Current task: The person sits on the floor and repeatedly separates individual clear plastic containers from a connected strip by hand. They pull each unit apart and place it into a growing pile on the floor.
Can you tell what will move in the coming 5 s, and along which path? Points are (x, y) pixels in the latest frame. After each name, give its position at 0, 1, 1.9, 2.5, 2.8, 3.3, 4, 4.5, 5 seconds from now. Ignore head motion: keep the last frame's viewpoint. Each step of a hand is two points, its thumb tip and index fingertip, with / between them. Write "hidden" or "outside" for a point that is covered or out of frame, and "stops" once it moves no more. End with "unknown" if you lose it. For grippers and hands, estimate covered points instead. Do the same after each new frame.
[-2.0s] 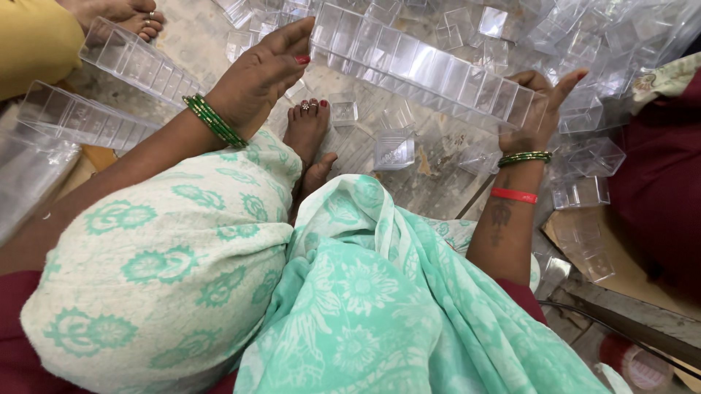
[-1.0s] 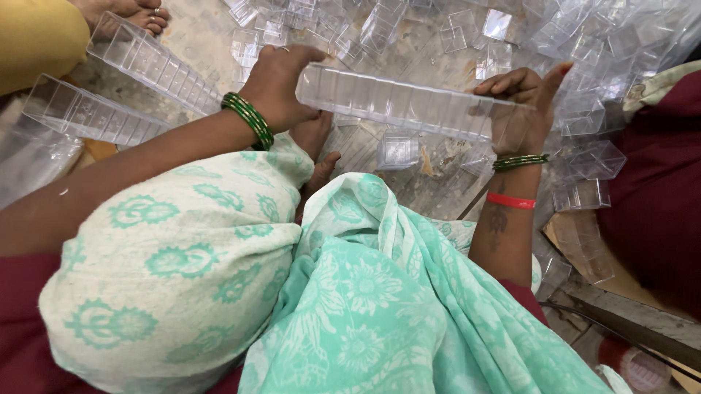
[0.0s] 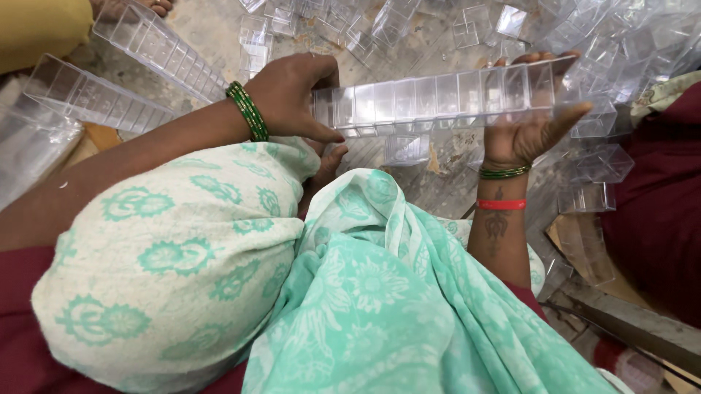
long stack of nested clear plastic containers: (444, 101) (399, 45) (384, 42) (387, 52) (388, 57) (380, 72) (374, 76) (374, 56) (378, 52)
short stack of clear plastic containers: hidden hidden hidden hidden outside outside (466, 37) (488, 118) (453, 154)
left hand: (335, 135)/(325, 89) (316, 105)/(306, 50) outside/(396, 33) outside/(406, 24) outside/(414, 25) outside/(423, 18) (430, 8)/(416, 11) outside/(407, 3) outside
right hand: (595, 109)/(577, 56) (496, 23)/outside outside outside outside outside (461, 34)/outside (470, 139)/(494, 76) (442, 179)/(445, 130)

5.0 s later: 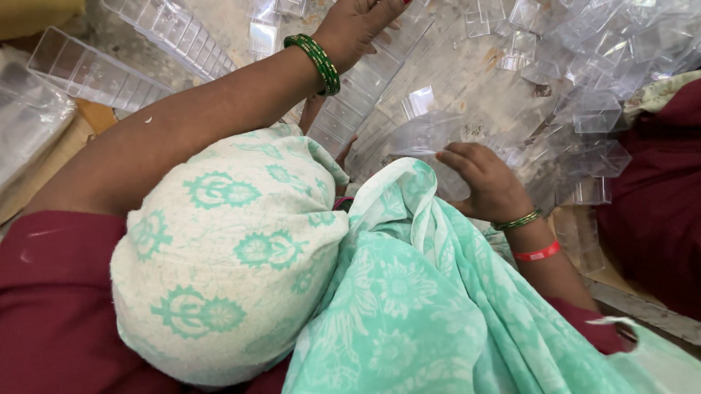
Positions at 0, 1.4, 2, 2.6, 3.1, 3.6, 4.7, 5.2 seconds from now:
long stack of nested clear plastic containers: (372, 79) (373, 79) (388, 83) (403, 83) (449, 62) (451, 61) (401, 94) (402, 93)
left hand: (402, 1)/(398, 19) outside/(408, 16) (430, 16)/(429, 32) (374, 122)/(344, 106) (370, 117)/(355, 92) (374, 105)/(361, 84) (336, 101)/(321, 114) (338, 98)/(323, 109)
right hand: (436, 197)/(438, 154) (442, 202)/(439, 151) outside (483, 25)/outside (601, 7)/outside (604, 33)/(562, 9) (513, 63)/(485, 71) (511, 66)/(482, 74)

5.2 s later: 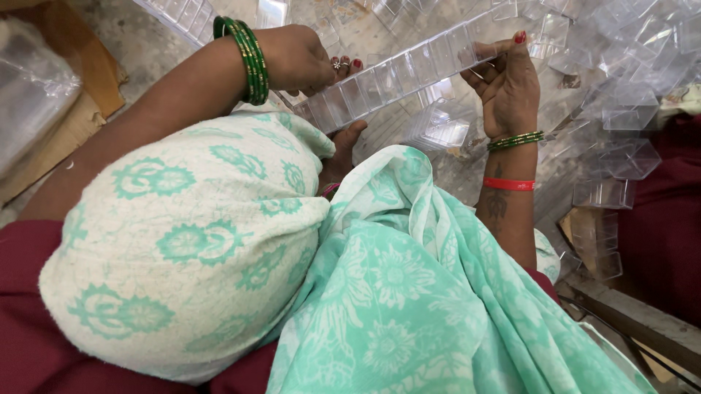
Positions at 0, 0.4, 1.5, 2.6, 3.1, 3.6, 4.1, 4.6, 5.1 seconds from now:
long stack of nested clear plastic containers: (405, 72) (403, 70) (413, 70) (415, 50) (408, 40) (391, 37) (382, 41) (383, 33) (390, 35)
small clear plastic container: hidden hidden hidden outside outside outside outside outside (477, 32)
left hand: (333, 76)/(319, 88) (340, 75)/(329, 76) (353, 71)/(374, 67) (380, 45)/(411, 32) (391, 25)/outside outside (418, 48)/outside (413, 35)/outside (355, 110)/(345, 46)
right hand: (527, 41)/(494, 51) (528, 39)/(493, 50) (532, 39)/(500, 50) (541, 7)/(508, 24) outside/(509, 8) outside outside outside outside

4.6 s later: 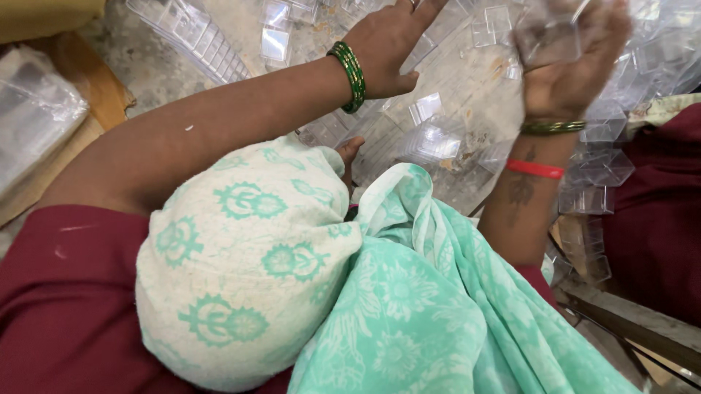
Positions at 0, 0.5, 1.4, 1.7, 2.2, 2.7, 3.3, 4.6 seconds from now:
long stack of nested clear plastic containers: (389, 77) (396, 77) (331, 40) (72, 62) (143, 111) (163, 99) (173, 56) (173, 56)
small clear plastic container: (550, 38) (468, 79) (594, 140) (622, 127) (607, 141) (616, 162) (521, 145) (552, 170)
left hand: (411, 75)/outside (361, 138)/(349, 83) (310, 87)/(305, 34) (121, 119)/(73, 73) (242, 133)/(208, 84) (334, 134)/(334, 79) (355, 131)/(363, 70) (449, 136)/(459, 92)
right hand: (624, 13)/outside (493, 44)/(469, 10) (667, 135)/(639, 80) (666, 150)/(643, 108) (655, 157)/(630, 125) (664, 178)/(636, 151) (547, 142)/(543, 127) (565, 180)/(568, 175)

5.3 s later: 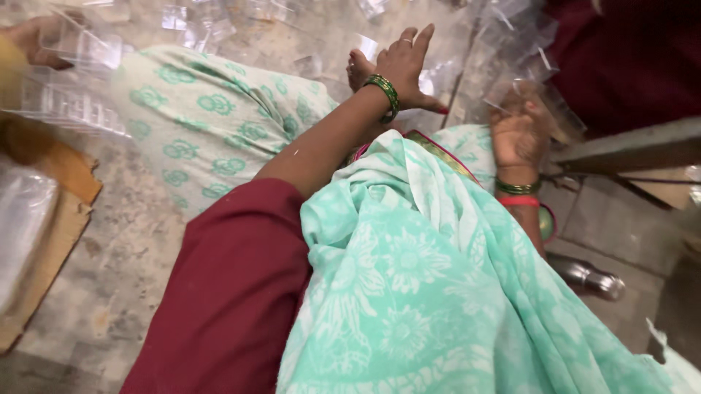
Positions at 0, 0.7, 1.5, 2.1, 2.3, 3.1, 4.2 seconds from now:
small clear plastic container: (513, 96) outside outside (332, 42) (339, 58) (382, 42) (350, 12)
small clear plastic container: hidden hidden (352, 53) (322, 44) (332, 61) (378, 47) (344, 15)
left hand: (437, 108)/(423, 26) (330, 80)/(326, 61) (343, 31)/(348, 14) (339, 37)/(330, 20) (342, 58)/(326, 53) (366, 89)/(349, 75) (352, 50)/outside
right hand: (529, 107)/(526, 86) (469, 29)/outside outside (336, 52)/(338, 18) (356, 47)/(335, 47) (371, 51)/(383, 10) (339, 56)/outside

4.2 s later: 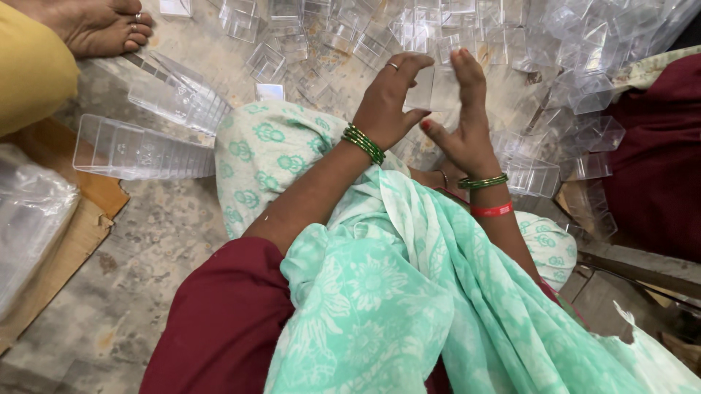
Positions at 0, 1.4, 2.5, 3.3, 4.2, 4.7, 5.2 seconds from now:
small clear plastic container: (444, 85) (503, 70) (501, 66) (468, 70) (434, 117) (428, 133) (427, 129)
small clear plastic container: (437, 86) (491, 73) (482, 71) (458, 74) (428, 119) (424, 135) (423, 133)
small clear plastic container: (418, 85) (407, 76) (434, 79) (437, 83) hidden hidden hidden
small clear plastic container: hidden hidden hidden hidden (389, 121) (392, 118) (402, 113)
left hand: (426, 113)/(431, 62) (424, 95)/(420, 59) (441, 106)/(442, 50) (448, 108)/(434, 83) (402, 101)/(379, 110) (394, 94)/(382, 109) (398, 85)/(391, 102)
right hand: (419, 125)/(455, 54) (486, 65)/(517, 54) (495, 92)/(520, 41) (476, 85)/(480, 55) (433, 117)/(429, 102) (422, 125)/(414, 118) (431, 113)/(426, 108)

